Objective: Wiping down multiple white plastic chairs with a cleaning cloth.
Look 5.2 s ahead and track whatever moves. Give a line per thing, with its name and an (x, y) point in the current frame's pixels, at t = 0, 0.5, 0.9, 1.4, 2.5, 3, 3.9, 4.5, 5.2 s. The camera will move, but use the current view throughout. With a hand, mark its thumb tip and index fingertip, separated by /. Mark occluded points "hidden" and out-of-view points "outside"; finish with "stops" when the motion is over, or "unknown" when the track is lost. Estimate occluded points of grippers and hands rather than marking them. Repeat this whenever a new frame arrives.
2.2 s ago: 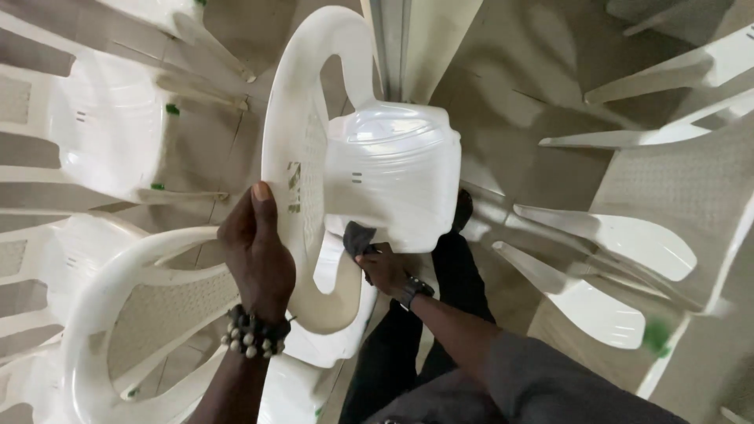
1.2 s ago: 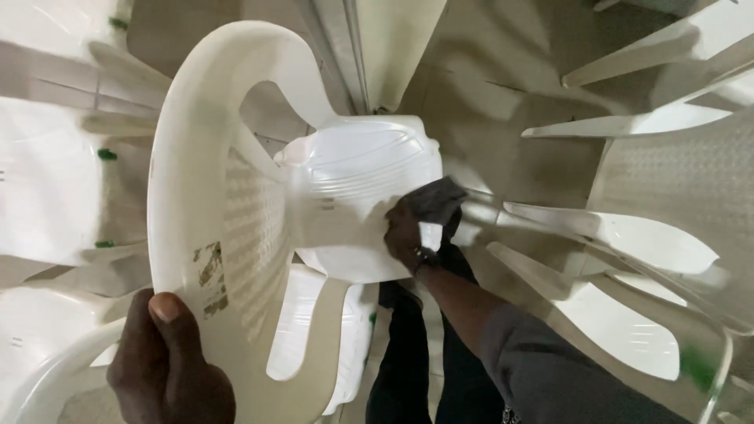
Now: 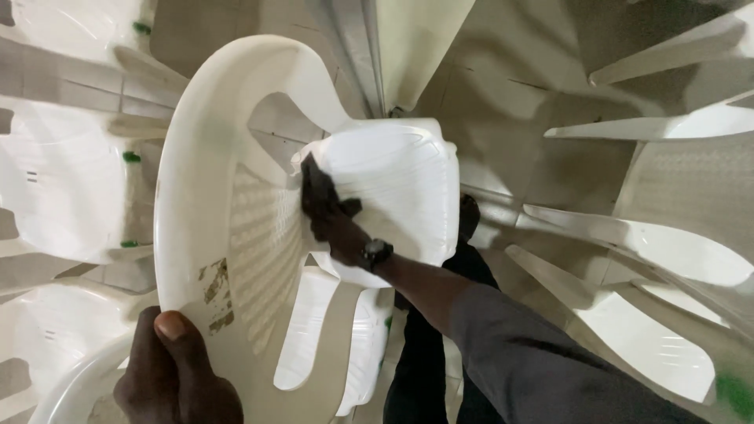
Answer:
white plastic chair: (312, 212) (318, 211) (322, 211) (330, 242) (304, 253) (316, 250) (283, 217) (259, 249) (269, 239)
dark grey cleaning cloth: (320, 194) (415, 118) (364, 231) (379, 250) (294, 210) (235, 106) (303, 195) (219, 340) (194, 353)
left hand: (163, 304)/(199, 317) (163, 300)/(194, 302) (153, 311)/(189, 307) (153, 318)/(183, 295) (148, 311)/(186, 303) (164, 306)/(193, 311) (127, 287)/(166, 310) (108, 309)/(169, 301) (106, 326)/(168, 277)
right hand: (327, 227)/(312, 176) (399, 171)/(393, 151) (391, 223)/(377, 204) (404, 275)/(390, 256) (313, 198)/(304, 189) (209, 154)/(210, 124) (294, 208)/(291, 181) (216, 369)/(222, 308) (178, 397)/(163, 361)

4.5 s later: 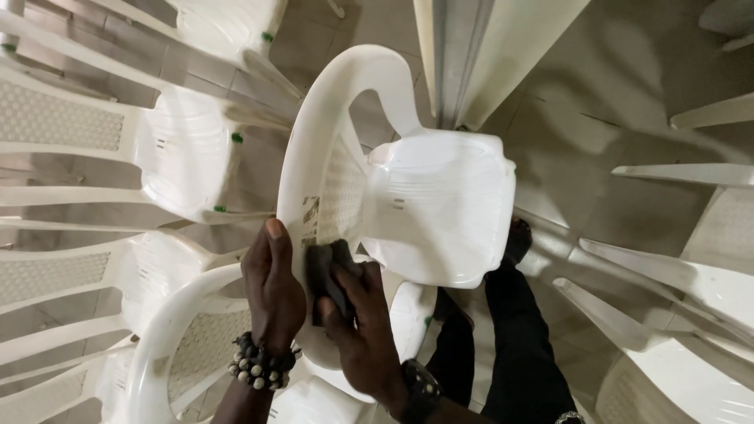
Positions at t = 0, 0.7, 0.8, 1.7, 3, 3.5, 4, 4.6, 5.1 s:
dark grey cleaning cloth: (330, 273) (323, 270) (312, 209) (416, 139) (521, 212) (475, 236) (421, 152) (519, 172) (407, 237)
left hand: (272, 221)/(300, 233) (269, 233)/(298, 217) (287, 244)/(301, 221) (326, 209)/(293, 206) (298, 207)/(302, 240) (294, 211)/(300, 239) (302, 206)/(306, 229) (319, 213)/(323, 239) (317, 204)/(320, 235)
right hand: (326, 295)/(335, 250) (308, 299)/(302, 270) (309, 239)/(294, 206) (406, 168)/(403, 135) (498, 221)/(508, 208) (476, 248)/(475, 236) (403, 167)/(426, 137) (502, 173)/(532, 152) (402, 260)/(397, 228)

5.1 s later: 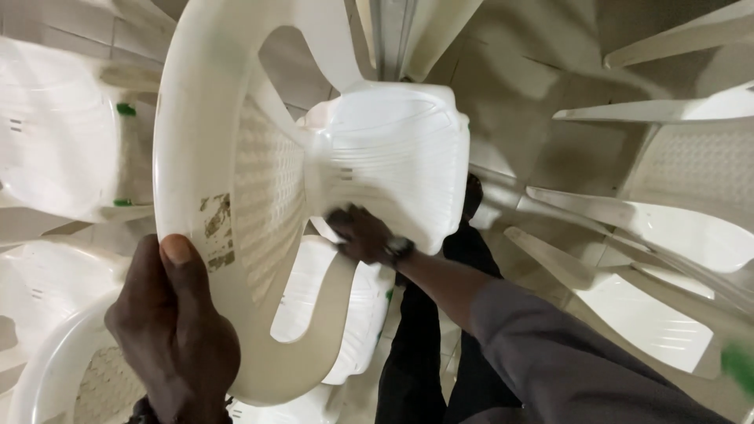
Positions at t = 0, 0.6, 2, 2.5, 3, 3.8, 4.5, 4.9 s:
white plastic chair: (316, 183) (310, 179) (315, 164) stops
dark grey cleaning cloth: (343, 220) (355, 250) (465, 265) (474, 318) (497, 300) (572, 341) (475, 307) (433, 277)
left hand: (169, 229)/(198, 264) (144, 233)/(157, 273) unknown
right hand: (340, 246)/(330, 211) (352, 284)/(350, 248) (482, 261)/(478, 233) (489, 315)/(489, 277) (512, 294)/(510, 255) (611, 316)/(571, 309) (487, 297)/(488, 283) (450, 281)/(454, 275)

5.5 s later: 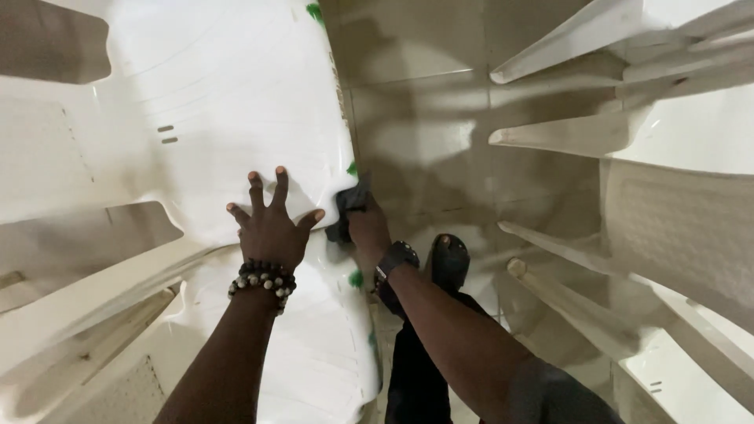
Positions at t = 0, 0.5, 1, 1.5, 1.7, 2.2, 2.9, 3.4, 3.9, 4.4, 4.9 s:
dark grey cleaning cloth: (349, 210) (358, 213) (357, 212) (346, 197) (385, 156) outside outside (267, 32) (280, 70) (252, 52) (284, 98)
left hand: (325, 215)/(279, 168) (322, 220)/(275, 171) (325, 217)/(280, 168) (316, 213)/(274, 165) (316, 222)/(276, 170) (314, 249)/(261, 183) (305, 114)/(199, 47) (319, 126)/(205, 74) (311, 129)/(192, 82) (319, 143)/(205, 98) (250, 189)/(254, 172)
right hand: (349, 210)/(347, 196) (352, 203)/(353, 191) (356, 203)/(355, 194) (358, 187)/(360, 177) (384, 176)/(387, 160) (289, 27)/outside (286, 33)/outside (280, 47)/(276, 38) (284, 71)/(284, 78) (271, 63)/(264, 54) (343, 22)/(268, 45)

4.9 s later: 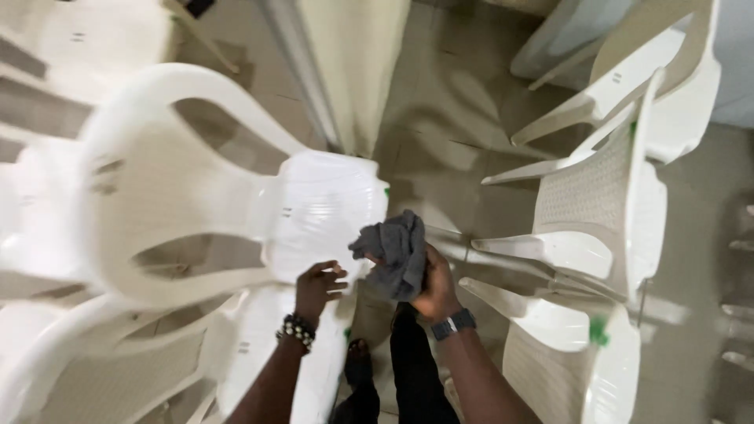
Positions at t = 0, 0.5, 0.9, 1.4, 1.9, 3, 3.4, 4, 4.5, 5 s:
white plastic chair: (265, 210) (265, 210) (265, 210) (265, 210) (274, 239) (271, 294) (279, 288) (290, 279) (298, 284) (323, 288)
dark grey cleaning cloth: (392, 253) (381, 371) (345, 354) (395, 299) (405, 300) (377, 254) (377, 256) (340, 227) (276, 160) (267, 143)
left hand: (334, 272)/(337, 264) (339, 346)/(363, 342) (245, 358)/(252, 348) (223, 407)/(218, 399) (184, 310)/(132, 291) (167, 335)/(134, 346) (188, 341)/(166, 343) (196, 330)/(175, 315) (202, 334)/(180, 322) (242, 337)/(216, 324)
right hand: (423, 242)/(394, 235) (401, 354)/(380, 348) (353, 322)/(344, 331) (384, 265)/(378, 282) (396, 272)/(396, 285) (366, 234)/(362, 236) (369, 233)/(362, 229) (322, 242)/(313, 149) (293, 169)/(211, 99) (279, 148)/(194, 103)

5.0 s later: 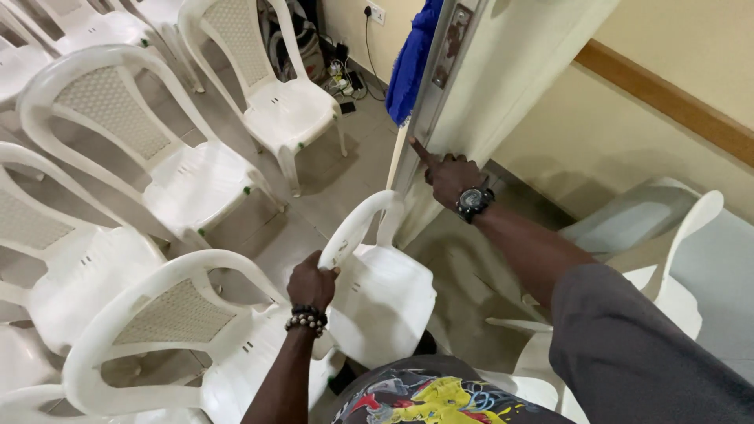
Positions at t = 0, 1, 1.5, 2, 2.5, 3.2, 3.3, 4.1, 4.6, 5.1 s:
white plastic chair: (365, 280) (374, 279) (374, 285) (410, 287) (412, 294) (410, 285) (413, 285) (416, 289) (413, 291) (408, 286)
dark grey cleaning cloth: (431, 174) (387, 215) (414, 282) (374, 288) (454, 312) (424, 295) (399, 284) (390, 258) (487, 249) (492, 231)
left hand: (337, 267)/(323, 251) (411, 290)/(373, 257) (417, 302)/(396, 272) (387, 296)/(372, 280) (439, 321)/(440, 312) (417, 327)/(419, 297) (396, 312)/(395, 284) (389, 264)/(390, 259) (486, 270)/(481, 255) (487, 252)/(491, 239)
right hand: (434, 180)/(413, 138) (401, 208)/(408, 192) (433, 251)/(457, 224) (457, 268)/(464, 253) (494, 287)/(494, 281) (487, 294)/(499, 278) (487, 292)/(496, 276) (489, 299)/(503, 287) (487, 310)/(498, 286) (473, 317)/(479, 282)

